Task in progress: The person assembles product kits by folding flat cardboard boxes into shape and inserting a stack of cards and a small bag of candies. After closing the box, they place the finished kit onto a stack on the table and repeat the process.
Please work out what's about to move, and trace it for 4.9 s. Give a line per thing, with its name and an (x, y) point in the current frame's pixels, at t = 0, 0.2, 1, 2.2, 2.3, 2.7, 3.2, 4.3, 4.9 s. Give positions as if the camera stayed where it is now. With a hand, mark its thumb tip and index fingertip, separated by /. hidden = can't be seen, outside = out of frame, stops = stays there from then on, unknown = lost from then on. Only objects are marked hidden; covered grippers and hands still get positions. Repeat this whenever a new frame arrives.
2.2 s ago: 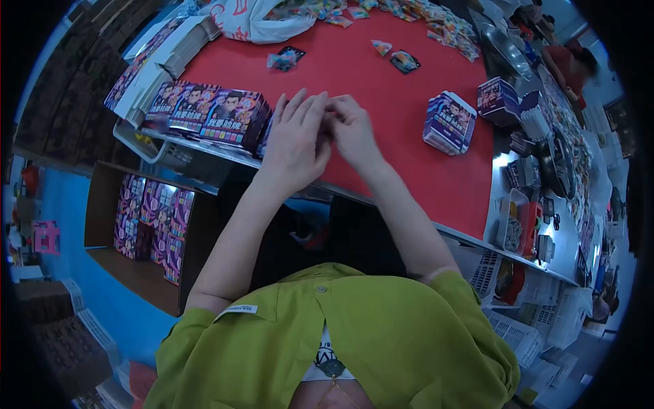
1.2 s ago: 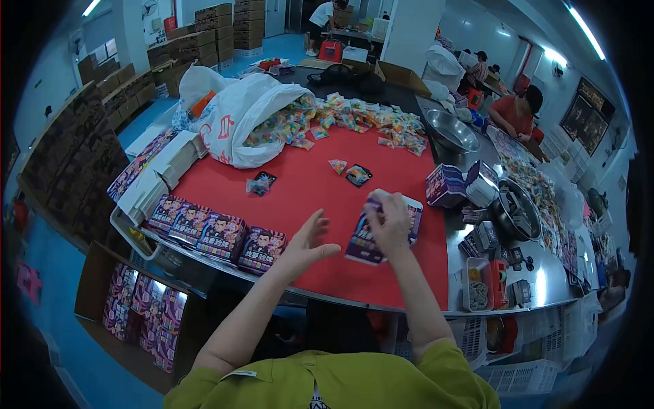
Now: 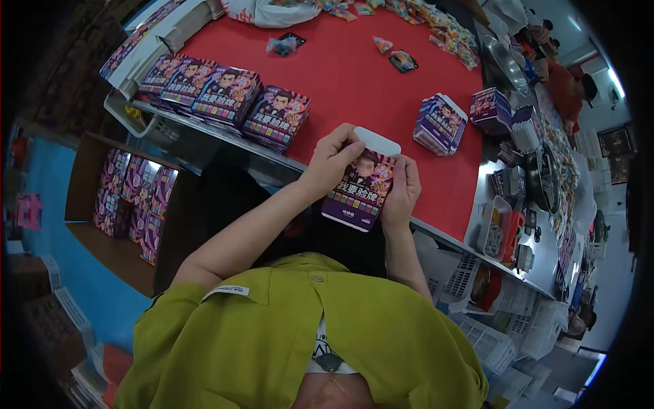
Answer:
purple printed kit box: (362, 182) (354, 187) (377, 166) (369, 172) (368, 171) (364, 168) (341, 112) (282, 158) (281, 175)
black cards with candy bag: (403, 61) (403, 61) (403, 61) (403, 61) (403, 61) (403, 61) (403, 61) hidden (352, 152)
left hand: (361, 145)/(360, 135) (359, 151)/(359, 135) (355, 145)/(366, 143) (371, 160)/(373, 152) (369, 160)/(372, 154) (368, 157)/(372, 149) (339, 119)/(357, 112) (311, 176)/(320, 148) (303, 184)/(316, 156)
right hand: (396, 162)/(387, 158) (389, 173)/(391, 161) (383, 182)/(392, 164) (385, 170)/(386, 159) (385, 171)/(387, 159) (384, 172)/(386, 159) (379, 148)/(385, 121) (339, 171)/(349, 138) (339, 156)/(361, 139)

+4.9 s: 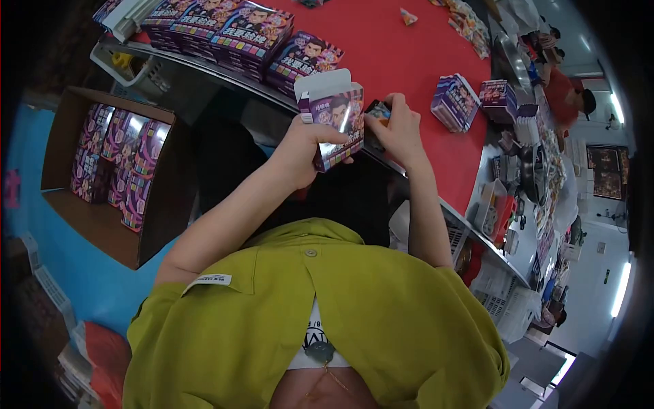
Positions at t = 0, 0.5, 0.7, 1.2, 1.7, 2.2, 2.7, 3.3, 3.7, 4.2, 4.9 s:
purple printed kit box: (335, 123) (372, 149) (366, 151) (390, 126) (390, 132) (394, 126) (400, 126) (398, 130) (398, 134) (398, 128) (301, 54)
black cards with candy bag: (378, 113) (400, 90) (405, 94) (419, 105) (414, 108) hidden hidden hidden hidden hidden hidden
left hand: (340, 138)/(351, 111) (384, 148)/(391, 147) (385, 149)/(389, 148) (408, 140)/(402, 123) (405, 144)/(400, 126) (404, 133)/(412, 112) (397, 109)/(410, 106) (406, 116)/(411, 108) (406, 127)/(408, 122) (394, 121)/(409, 108) (340, 72)/(350, 38)
right hand: (364, 116)/(386, 102) (406, 79)/(425, 65) (415, 82)/(425, 70) (427, 108)/(421, 89) (433, 97)/(431, 89) (414, 128)/(412, 123) (431, 129)/(438, 105) (427, 134)/(430, 122) (417, 132)/(420, 124) (415, 129)/(418, 117) (455, 73)/(463, 71)

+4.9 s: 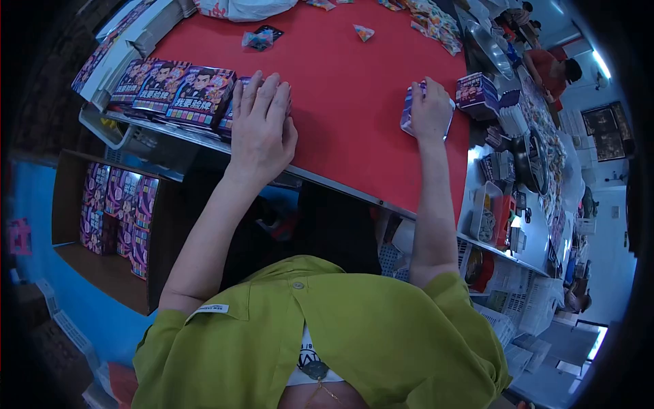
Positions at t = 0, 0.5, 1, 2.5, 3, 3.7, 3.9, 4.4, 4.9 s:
purple printed kit box: (427, 108) (426, 114) (355, 173) (368, 184) (382, 172) (377, 176) (384, 178) (382, 179) (357, 154)
left hand: (285, 119)/(285, 85) (382, 156)/(363, 104) (361, 179)/(365, 157) (351, 150)/(354, 149) (365, 152)/(378, 147) (366, 166)/(372, 155) (368, 167)/(372, 158) (367, 175)/(372, 168) (337, 124)/(366, 139)
right hand: (415, 83)/(425, 77) (431, 91)/(441, 84) (381, 143)/(392, 120) (377, 200)/(388, 179) (395, 178)/(386, 162) (391, 180)/(392, 167) (391, 178)/(390, 168) (385, 188)/(388, 174) (380, 177)/(392, 164)

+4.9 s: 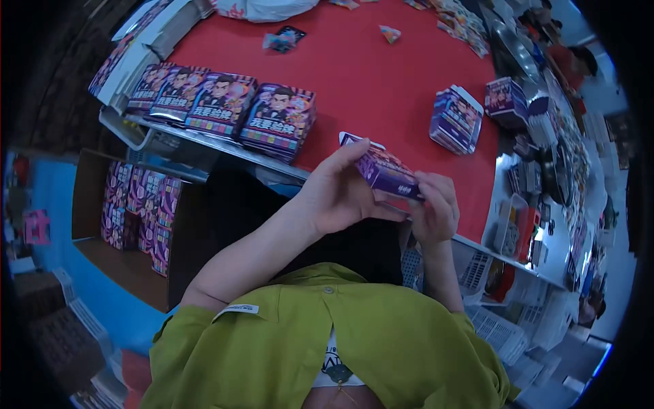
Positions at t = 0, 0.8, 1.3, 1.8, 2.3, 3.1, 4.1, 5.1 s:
purple printed kit box: (384, 171) (331, 172) (336, 179) (333, 184) (374, 209) (389, 174) (380, 187) (331, 167)
black cards with candy bag: (284, 39) (325, 81) (385, 174) (386, 173) (402, 148) hidden hidden hidden
left hand: (364, 140)/(394, 155) (327, 194)/(360, 161) (344, 194)/(351, 163) (343, 195)/(346, 169) (376, 211)/(391, 199) (379, 174)/(391, 147) (375, 182)/(377, 171) (335, 170)/(360, 163)
right hand: (407, 195)/(420, 183) (320, 89)/(318, 68) (386, 179)/(399, 144) (384, 173)/(396, 155) (406, 139)/(410, 121) (394, 186)/(392, 167) (398, 191)/(400, 179) (357, 146)/(346, 118)

